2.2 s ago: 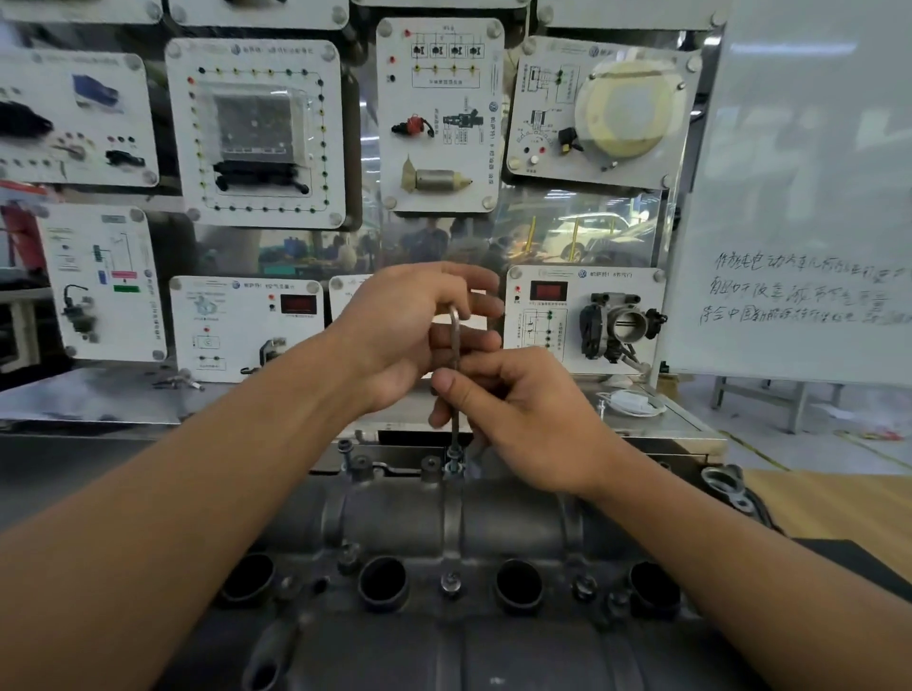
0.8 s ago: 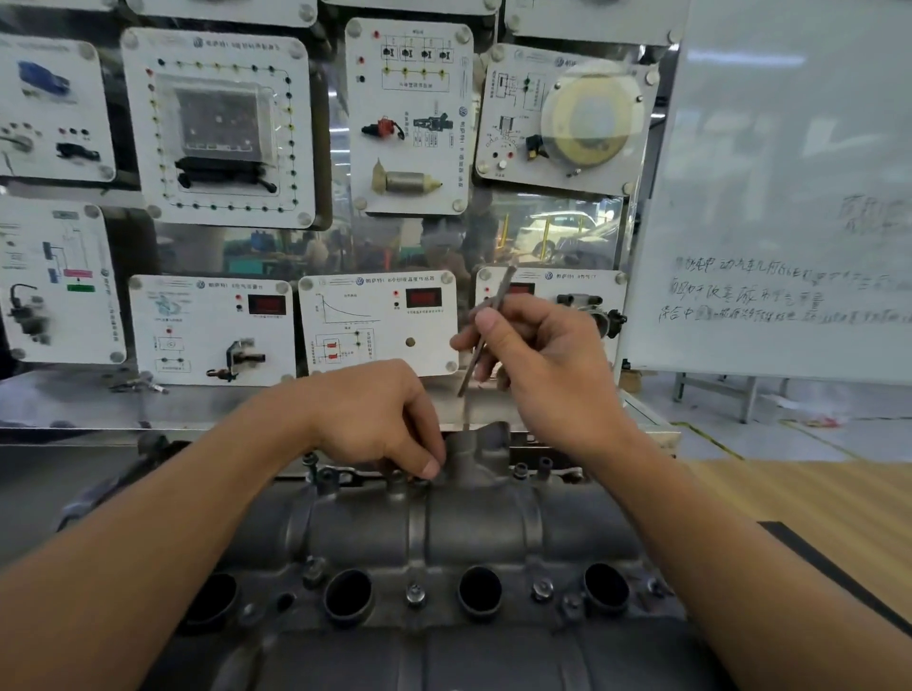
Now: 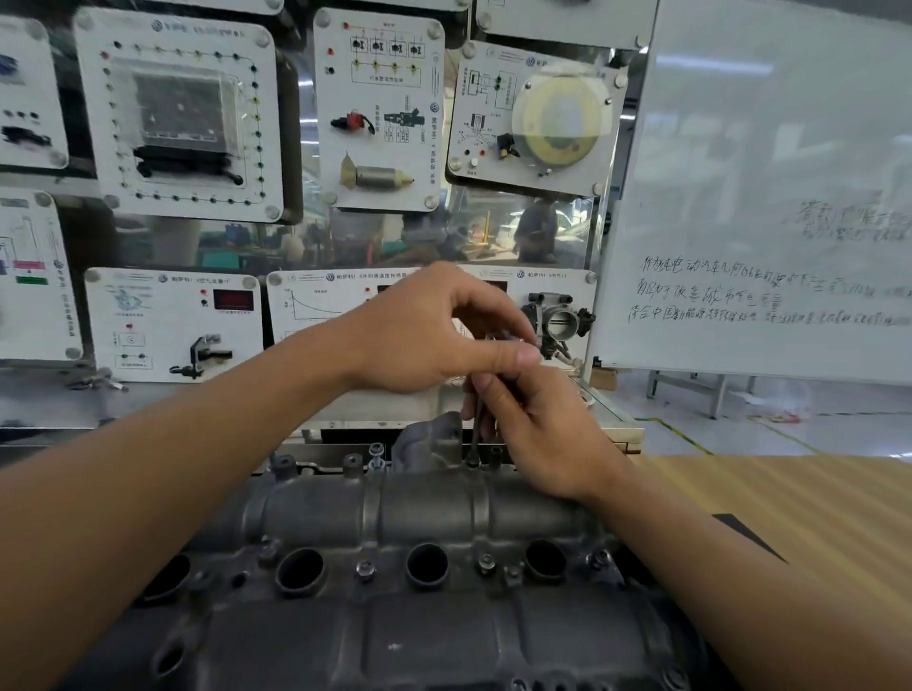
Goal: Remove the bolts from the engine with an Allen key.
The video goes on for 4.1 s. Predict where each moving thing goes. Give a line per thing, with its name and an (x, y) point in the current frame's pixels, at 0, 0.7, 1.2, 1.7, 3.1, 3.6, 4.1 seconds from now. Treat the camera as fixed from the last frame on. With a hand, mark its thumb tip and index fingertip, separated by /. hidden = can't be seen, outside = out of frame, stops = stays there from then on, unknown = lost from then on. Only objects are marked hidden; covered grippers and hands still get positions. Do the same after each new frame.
silver L-shaped Allen key: (477, 403) (483, 379) (476, 389) (493, 379) (489, 389) (491, 381) (485, 411)
left hand: (534, 355)/(535, 347) (487, 340)/(517, 346) (517, 316)/(488, 339) (486, 323)/(515, 322) (501, 356)/(533, 328) (495, 324)/(525, 325) (530, 348)/(537, 340)
right hand: (479, 368)/(472, 401) (469, 381)/(464, 409) (468, 387)/(459, 412) (479, 379)/(473, 411) (475, 381)/(463, 401) (467, 386)/(466, 414) (474, 385)/(469, 409)

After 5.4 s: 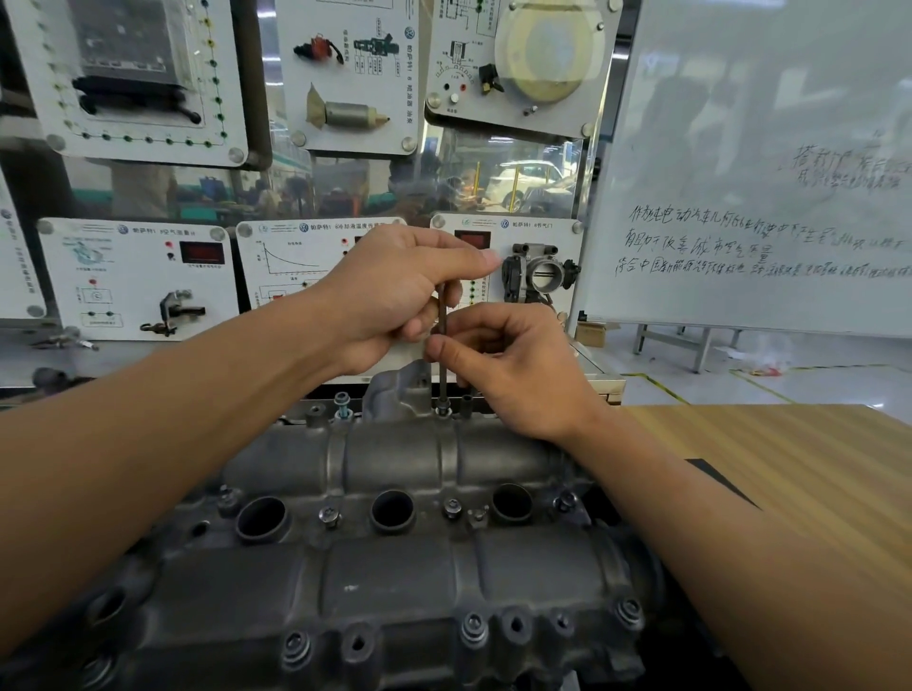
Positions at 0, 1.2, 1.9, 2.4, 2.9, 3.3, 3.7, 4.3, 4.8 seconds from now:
silver L-shaped Allen key: (442, 335) (461, 322) (455, 323) (448, 345) (461, 318) (442, 328) (459, 323) (459, 323) (440, 319)
left hand: (497, 259)/(482, 273) (458, 261)/(495, 247) (456, 258)/(482, 253) (529, 279)/(502, 274) (460, 259)/(498, 249) (481, 245)/(482, 258) (466, 258)/(500, 246) (457, 253)/(496, 242) (454, 243)/(471, 253)
right hand: (434, 347)/(433, 344) (442, 336)/(440, 348) (436, 340)/(433, 344) (438, 337)/(432, 343) (443, 334)/(440, 338) (434, 346)/(433, 342) (446, 330)/(436, 340) (447, 331)/(433, 336) (436, 346)/(426, 346)

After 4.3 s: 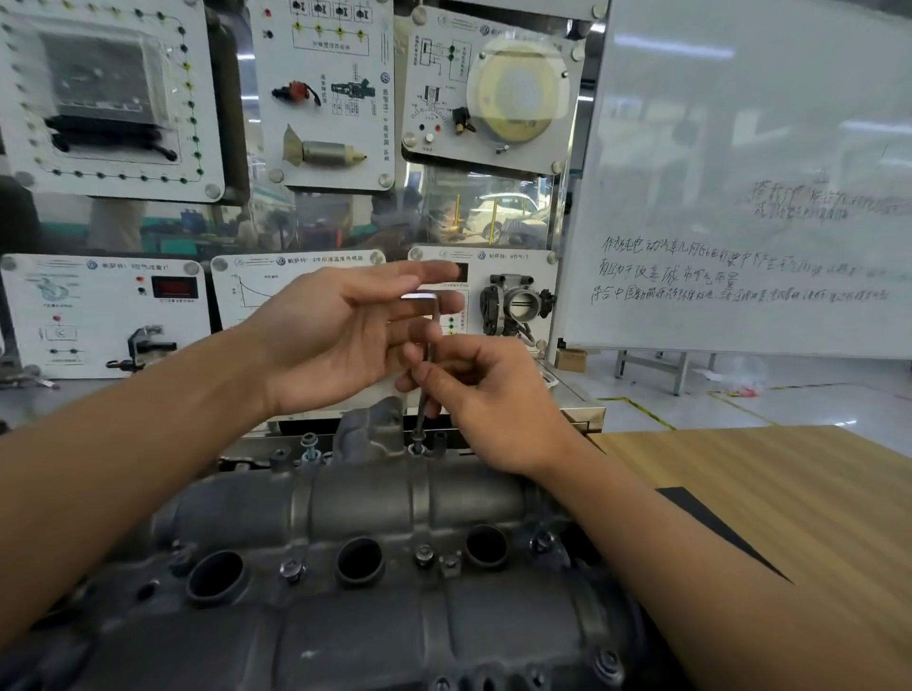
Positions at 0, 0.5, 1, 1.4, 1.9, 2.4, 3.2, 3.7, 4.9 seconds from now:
silver L-shaped Allen key: (429, 359) (411, 355) (415, 357) (429, 360) (423, 360) (433, 352) (421, 351) (417, 359) (510, 333)
left hand: (424, 291)/(463, 278) (423, 279)/(440, 288) (485, 296)/(462, 300) (428, 318)/(465, 295) (449, 288)/(453, 300) (433, 285)/(463, 280) (430, 279)/(457, 282) (477, 298)/(462, 296) (436, 429)/(417, 425)
right hand: (417, 367)/(403, 373) (407, 382)/(396, 383) (412, 382)/(402, 385) (416, 375)/(406, 387) (417, 375)/(407, 385) (409, 370)/(418, 383) (412, 368)/(408, 368) (412, 367)/(403, 374) (505, 334)/(494, 332)

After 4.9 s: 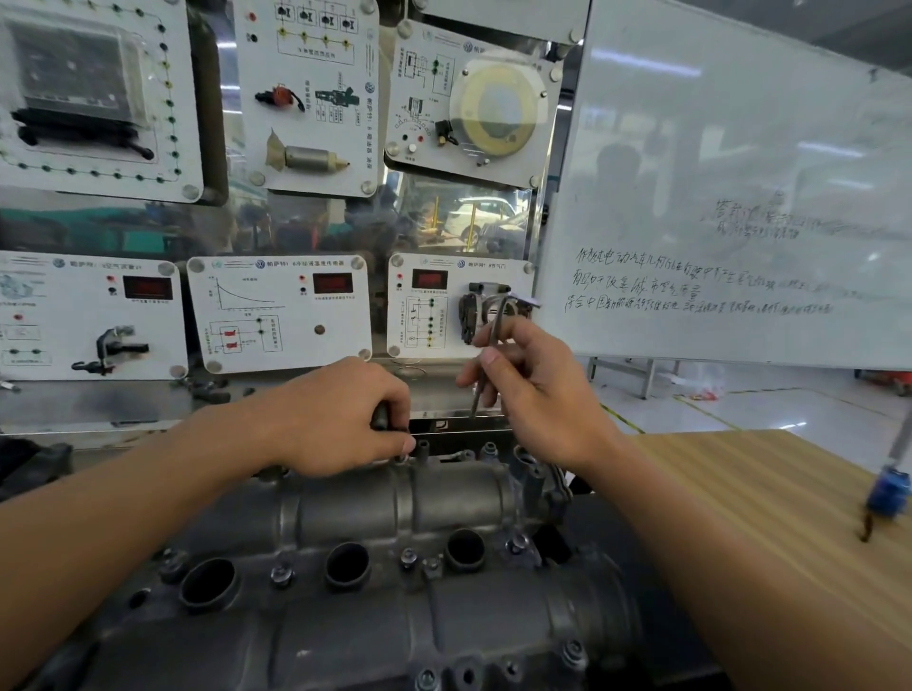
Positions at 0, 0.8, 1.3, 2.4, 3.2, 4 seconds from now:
silver L-shaped Allen key: (490, 349) (500, 401) (505, 377) (505, 384) (508, 378) (513, 374)
left hand: (419, 438)/(401, 434) (573, 334)/(537, 344) (510, 327)/(529, 343) (522, 337)/(533, 340) (514, 333)/(542, 332) (520, 324)/(541, 326)
right hand: (485, 350)/(476, 348) (500, 374)/(487, 401) (500, 379)/(483, 409) (505, 371)/(481, 398) (507, 372)/(479, 407) (495, 378)/(479, 410)

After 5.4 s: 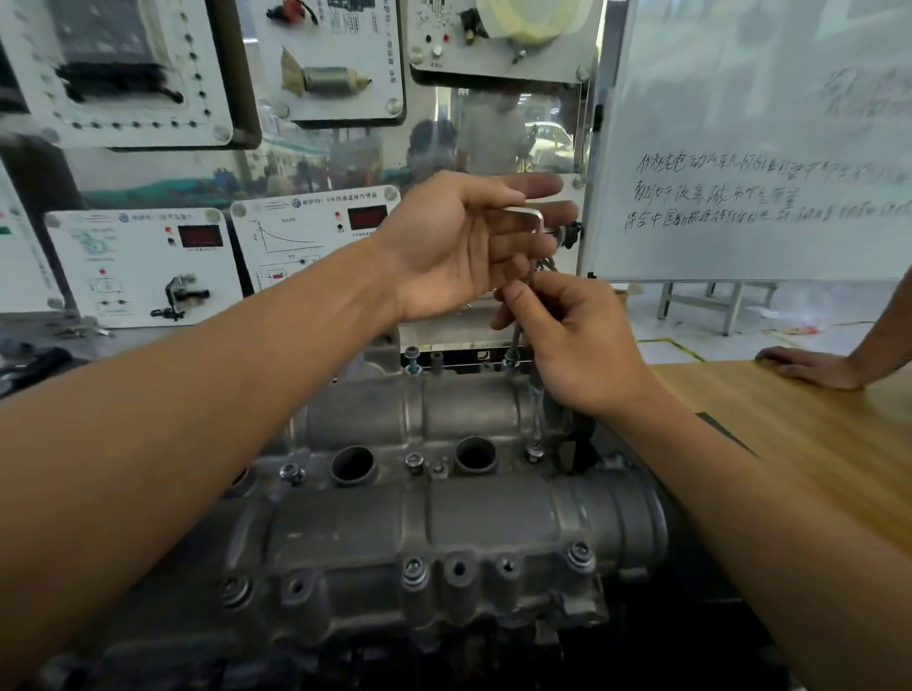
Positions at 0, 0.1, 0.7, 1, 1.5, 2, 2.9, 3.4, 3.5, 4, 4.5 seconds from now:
silver L-shaped Allen key: (529, 274) (528, 273) (525, 273) (511, 274) (516, 290) (530, 265) (524, 277) (521, 269) (525, 265) (512, 276) (525, 267)
left hand: (523, 206)/(558, 193) (529, 206)/(567, 192) (539, 203)/(565, 209) (539, 197)/(551, 206) (571, 214)/(571, 208) (524, 204)/(562, 194) (560, 201)/(570, 195) (523, 203)/(563, 201) (526, 201)/(572, 197) (553, 171)/(540, 242) (502, 196)/(547, 198)
right hand: (514, 281)/(500, 318) (513, 278)/(501, 321) (513, 277)/(495, 320) (506, 287)/(495, 327) (510, 283)/(513, 291) (520, 281)/(506, 309) stops

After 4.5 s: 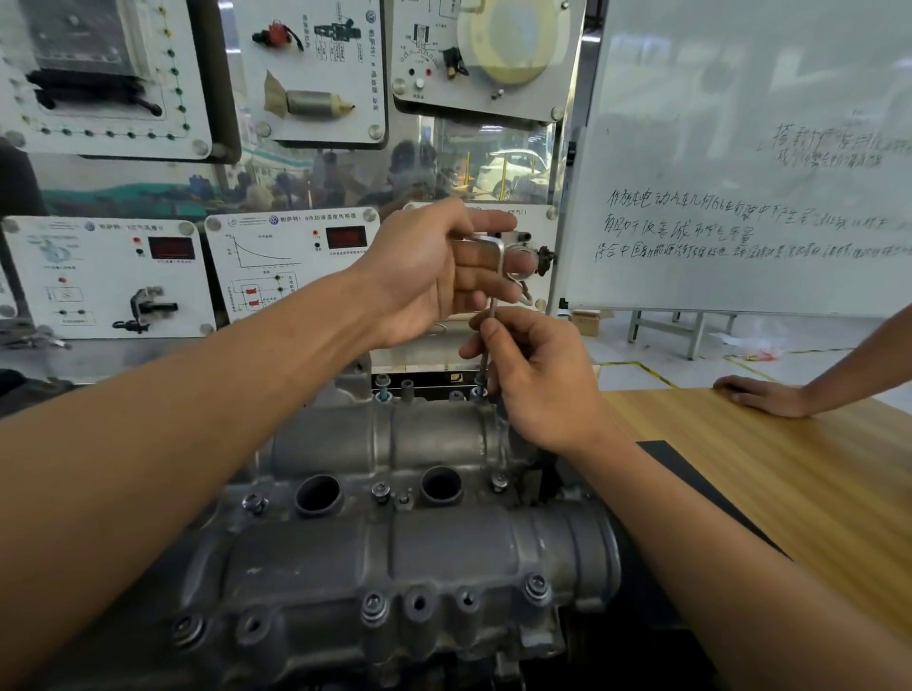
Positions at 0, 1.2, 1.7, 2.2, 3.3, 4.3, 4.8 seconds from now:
left hand: (474, 234)/(516, 237) (528, 233)/(514, 261) (490, 244)/(532, 244) (493, 237)/(517, 226) (478, 213)/(513, 248) (520, 279)/(556, 253) (520, 221)/(505, 263)

